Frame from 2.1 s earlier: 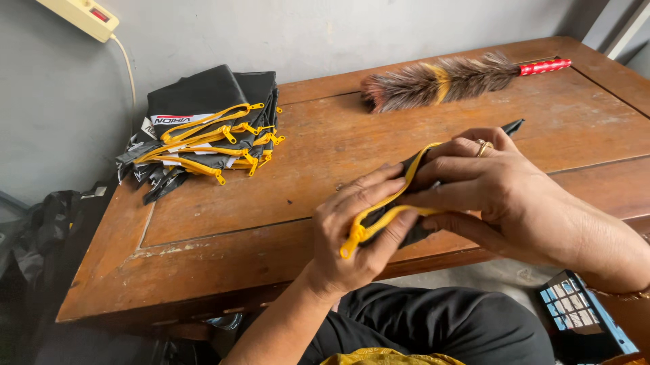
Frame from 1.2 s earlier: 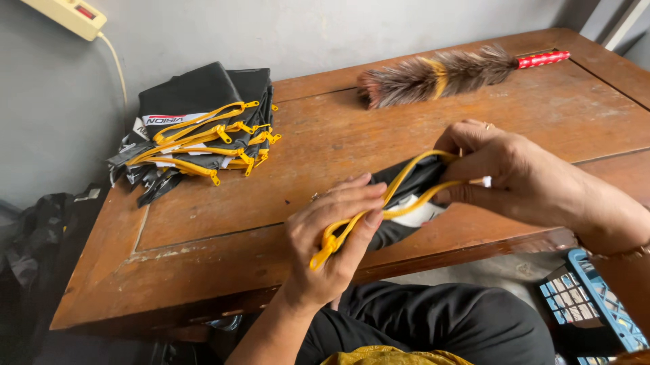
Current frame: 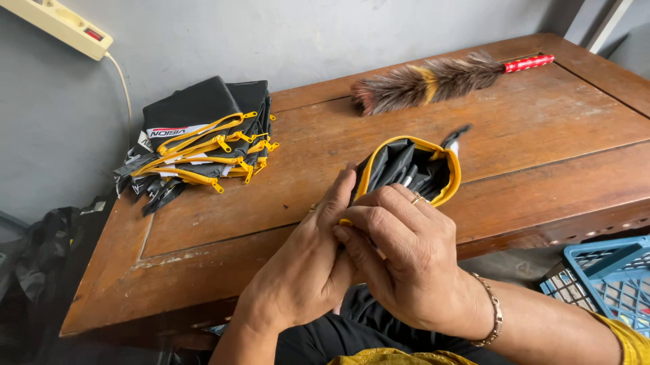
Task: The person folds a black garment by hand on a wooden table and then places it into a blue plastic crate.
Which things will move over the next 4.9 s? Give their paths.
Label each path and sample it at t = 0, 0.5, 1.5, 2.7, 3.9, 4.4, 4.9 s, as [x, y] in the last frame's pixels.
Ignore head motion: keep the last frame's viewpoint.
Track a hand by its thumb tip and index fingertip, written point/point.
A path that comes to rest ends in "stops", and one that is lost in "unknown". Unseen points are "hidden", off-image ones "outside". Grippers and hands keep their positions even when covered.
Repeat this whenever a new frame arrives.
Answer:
black pouch with yellow zipper: [401, 185] [392, 193] [370, 188] [385, 181] [350, 196] [347, 195] [340, 197]
left hand: [363, 250]/[347, 175] [353, 239]/[349, 190] [349, 209]/[353, 171] [368, 201]/[357, 190] [360, 177]/[348, 180] [361, 183]/[342, 173] [333, 176]/[348, 158]
right hand: [345, 228]/[342, 223] [375, 188]/[385, 197] [349, 184]/[350, 189] [364, 177]/[376, 184] [377, 142]/[383, 153] [404, 111]/[413, 115] [387, 146]/[383, 141]

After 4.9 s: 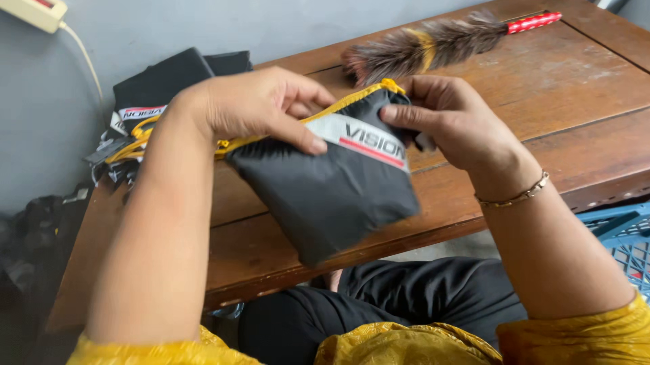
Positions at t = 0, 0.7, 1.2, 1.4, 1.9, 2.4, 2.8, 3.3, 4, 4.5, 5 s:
black pouch with yellow zipper: [330, 177] [345, 197] [338, 194] [344, 195] [333, 194] [331, 135] [341, 179] [343, 189] [346, 185] [404, 205] [478, 283]
left hand: [321, 154]/[338, 133] [339, 165]/[335, 120] [342, 194]/[329, 141] [360, 206]/[329, 139] [306, 168]/[273, 153] [310, 157]/[290, 116] [290, 252]/[328, 208] [344, 156]/[317, 121] [311, 162]/[276, 154] [345, 251]/[345, 123] unknown
right hand: [380, 119]/[376, 113] [306, 156]/[319, 101] [311, 197]/[320, 132] [325, 159]/[332, 110] [346, 153]/[352, 121] [360, 134]/[361, 58] [433, 190]/[415, 188] [331, 180]/[334, 123] [376, 250]/[364, 164] [462, 234]/[414, 173] [597, 344]/[497, 247]

